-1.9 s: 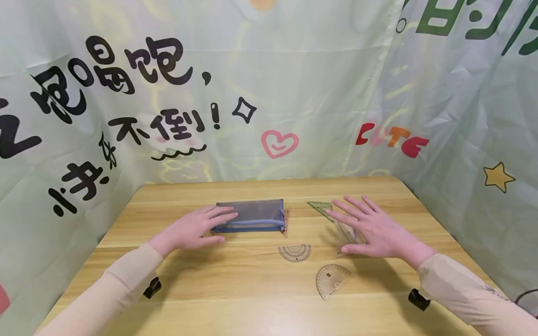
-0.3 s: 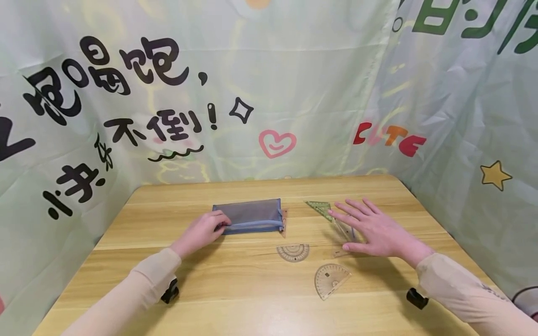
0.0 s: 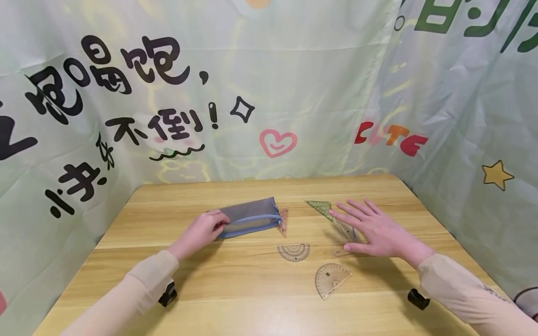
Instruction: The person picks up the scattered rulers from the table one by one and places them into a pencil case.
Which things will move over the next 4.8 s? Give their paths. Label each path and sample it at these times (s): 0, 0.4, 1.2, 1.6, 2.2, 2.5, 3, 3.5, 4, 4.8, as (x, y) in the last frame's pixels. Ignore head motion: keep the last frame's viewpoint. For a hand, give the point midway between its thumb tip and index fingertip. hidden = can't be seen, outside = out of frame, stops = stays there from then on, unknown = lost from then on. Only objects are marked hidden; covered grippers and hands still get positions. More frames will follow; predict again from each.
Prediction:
blue mesh pencil case: (247, 217) (243, 220) (233, 230) (224, 234) (218, 247) (215, 251) (211, 252) (202, 246) (199, 239) (196, 239)
left hand: (231, 226) (229, 230) (221, 242) (213, 243) (210, 256) (209, 259) (204, 258) (197, 250) (195, 240) (191, 239)
right hand: (343, 231) (342, 231) (342, 230) (341, 229) (340, 220) (341, 218) (340, 219) (337, 215) (334, 208) (329, 203)

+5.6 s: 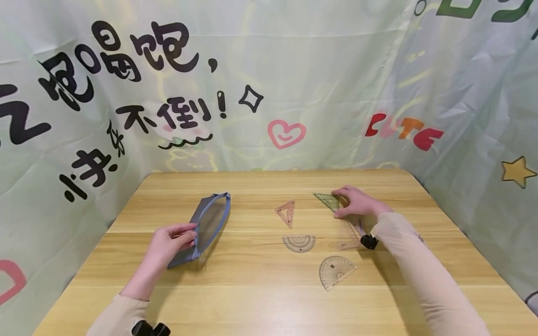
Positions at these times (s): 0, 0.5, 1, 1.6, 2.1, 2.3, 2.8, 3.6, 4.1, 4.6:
green triangle ruler: (330, 200) (330, 200) (330, 200) (330, 200) (330, 199) (328, 198) (327, 197) (320, 194) (312, 192) (302, 191)
right hand: (338, 204) (338, 202) (339, 203) (339, 203) (339, 202) (339, 199) (337, 197) (332, 190) (324, 188) (313, 188)

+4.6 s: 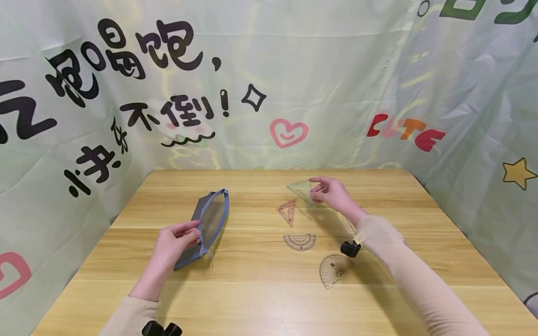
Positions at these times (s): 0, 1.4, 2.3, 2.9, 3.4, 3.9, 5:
blue mesh pencil case: (206, 228) (209, 226) (211, 226) (212, 226) (213, 227) (214, 227) (217, 225)
green triangle ruler: (303, 189) (273, 191) (251, 195) (246, 196) (242, 197) (238, 199) (230, 203)
right hand: (314, 187) (284, 189) (261, 192) (256, 195) (251, 196) (247, 197) (242, 198)

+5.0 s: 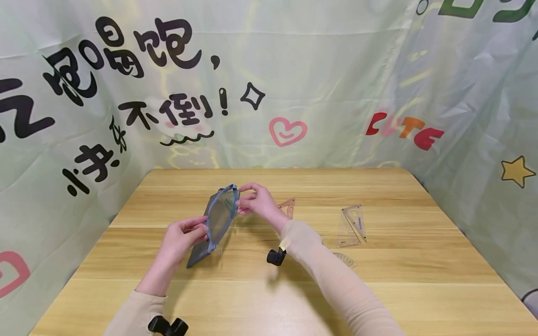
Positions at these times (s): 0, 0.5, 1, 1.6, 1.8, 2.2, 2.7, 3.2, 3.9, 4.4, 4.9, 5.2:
green triangle ruler: (230, 202) (226, 205) (224, 212) stops
right hand: (242, 197) (239, 198) (240, 199) (248, 198) (251, 197) (258, 196) (265, 199) (275, 202) (287, 216) (299, 227) (314, 236) (320, 241)

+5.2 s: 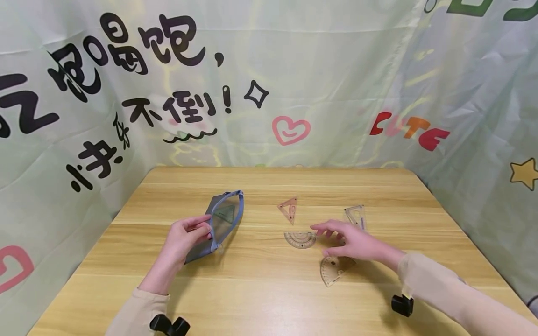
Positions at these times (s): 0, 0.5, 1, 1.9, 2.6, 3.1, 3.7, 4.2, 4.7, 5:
large clear protractor: (335, 268) (335, 268) (335, 267) (334, 266) (333, 262) (333, 259) (333, 259) (334, 257) (331, 252) (326, 242)
right hand: (322, 241) (330, 254) (335, 263) (335, 264) (335, 263) (335, 262) (336, 255) (340, 252) (339, 244) (335, 233)

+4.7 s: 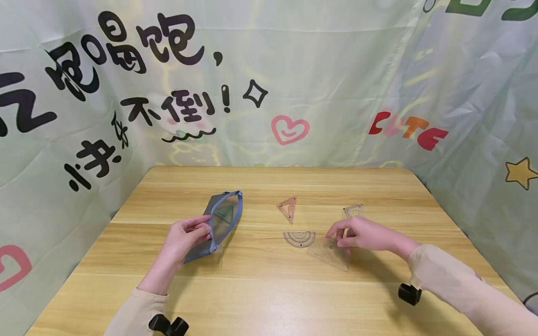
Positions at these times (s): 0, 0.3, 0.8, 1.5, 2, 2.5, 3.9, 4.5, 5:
large clear protractor: (330, 251) (325, 241) (312, 223) (299, 215) (287, 209) (275, 204) (248, 203) (236, 206) (230, 209)
right hand: (338, 243) (334, 233) (325, 217) (310, 209) (297, 202) (285, 197) (260, 195) (249, 198) (242, 201)

